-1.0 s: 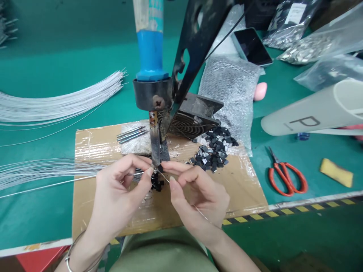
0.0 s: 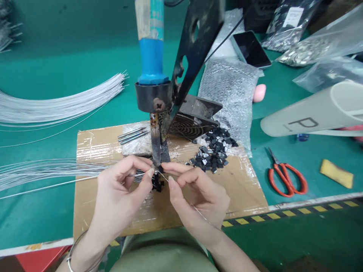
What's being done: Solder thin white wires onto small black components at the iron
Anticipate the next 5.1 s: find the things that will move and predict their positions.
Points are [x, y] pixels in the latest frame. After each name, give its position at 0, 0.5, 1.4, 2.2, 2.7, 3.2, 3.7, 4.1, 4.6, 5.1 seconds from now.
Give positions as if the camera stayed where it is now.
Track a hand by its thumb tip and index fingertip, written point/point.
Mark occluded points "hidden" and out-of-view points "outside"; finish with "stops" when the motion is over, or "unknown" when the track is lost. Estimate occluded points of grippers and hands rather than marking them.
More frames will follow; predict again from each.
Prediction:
right hand: [169, 183]/[174, 193] [168, 182]/[174, 193] [168, 184]/[170, 193] [167, 182]/[170, 192] [167, 182]/[169, 191] [166, 182]/[169, 190] [166, 181]/[169, 191] [166, 182]/[168, 191] [167, 181]/[168, 191] [172, 176]/[174, 182]

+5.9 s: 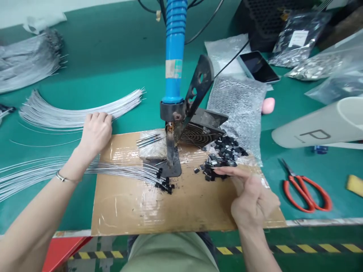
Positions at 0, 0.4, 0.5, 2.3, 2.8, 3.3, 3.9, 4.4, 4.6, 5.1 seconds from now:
thin silver solder wire: [254, 199] [255, 199] [255, 200] [193, 217] [193, 211] [194, 213] [206, 191] [196, 200] stops
pair of thin white wires: hidden [92, 118] [90, 118] [82, 198] [83, 197] [89, 193] [102, 181] stops
left hand: [110, 121]/[114, 125] [101, 115]/[103, 113] [99, 113]/[100, 111] unknown
right hand: [251, 176]/[220, 171] [249, 174]/[220, 172] [249, 174]/[220, 172] [163, 209]/[163, 214] [165, 204]/[168, 215] [170, 204]/[172, 216] [212, 183]/[183, 183] [171, 191]/[168, 197] [172, 191]/[168, 195] [172, 191]/[168, 191]

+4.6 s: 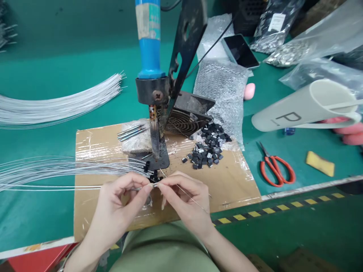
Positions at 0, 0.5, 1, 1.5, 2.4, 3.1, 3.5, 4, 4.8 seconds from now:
right hand: [160, 185]/[156, 191] [159, 186]/[156, 187] [161, 186]/[158, 188] [162, 185]/[159, 189] [162, 181]/[158, 187] [163, 180]/[159, 188] [164, 180]/[159, 187] [168, 177]/[158, 178] [160, 183]/[158, 185]

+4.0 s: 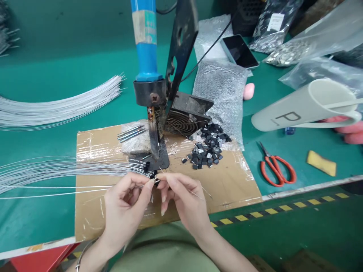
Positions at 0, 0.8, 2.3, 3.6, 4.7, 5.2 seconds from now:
thin silver solder wire: [183, 186] [182, 188] [182, 189] [210, 181] [195, 189] [194, 189]
pair of thin white wires: [77, 190] [77, 188] [78, 186] [79, 185] [83, 178] [82, 178]
small black component: hidden hidden hidden [182, 171] [159, 176] [160, 176]
left hand: [151, 181]/[152, 189] [151, 184]/[152, 189] [152, 185]/[154, 189] [151, 178]/[153, 182] [153, 179]/[155, 183] [155, 178]/[156, 183]
right hand: [167, 177]/[157, 178] [159, 183]/[157, 185] [163, 182]/[159, 185] [182, 168]/[181, 168] [161, 175]/[157, 173] [164, 174]/[158, 174]

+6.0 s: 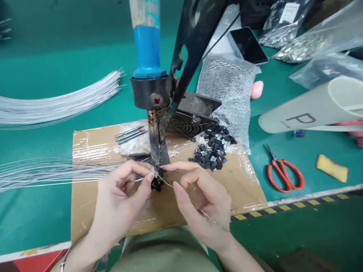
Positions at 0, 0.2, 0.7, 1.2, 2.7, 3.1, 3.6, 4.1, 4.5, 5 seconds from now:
thin silver solder wire: [190, 201] [189, 198] [188, 192] stops
left hand: [151, 176]/[151, 181] [152, 173]/[150, 178] [151, 170]/[150, 175] [152, 169]/[151, 173] [150, 171]/[150, 176] stops
right hand: [176, 184]/[181, 196] [172, 185]/[179, 195] [171, 179]/[179, 190] [171, 180]/[179, 191] [170, 181]/[176, 190] [170, 180]/[176, 190] [169, 180]/[176, 190] stops

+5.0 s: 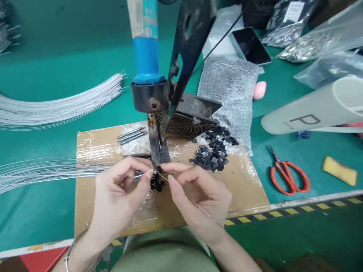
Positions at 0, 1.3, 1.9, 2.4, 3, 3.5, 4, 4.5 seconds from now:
thin silver solder wire: [187, 195] [184, 199] [184, 199] [184, 200] [184, 201] [205, 190] [215, 189] [216, 188]
pair of thin white wires: [74, 176] [73, 177] [73, 177] [72, 177] [71, 178] [62, 179] hidden hidden
small black component: [158, 169] [159, 171] [159, 171] [159, 171] [159, 172] [150, 178] hidden hidden
left hand: [151, 172]/[150, 178] [150, 173]/[152, 179] [150, 174]/[152, 179] [150, 174]/[153, 179] [150, 174]/[152, 180] [141, 175]/[145, 179] [91, 121]/[95, 119] [87, 114]/[89, 113]
right hand: [169, 181]/[173, 190] [168, 182]/[170, 192] [167, 181]/[169, 190] [168, 181]/[167, 190] [168, 181]/[168, 190] [189, 167]/[190, 175] [200, 165]/[201, 174] [200, 165]/[202, 175]

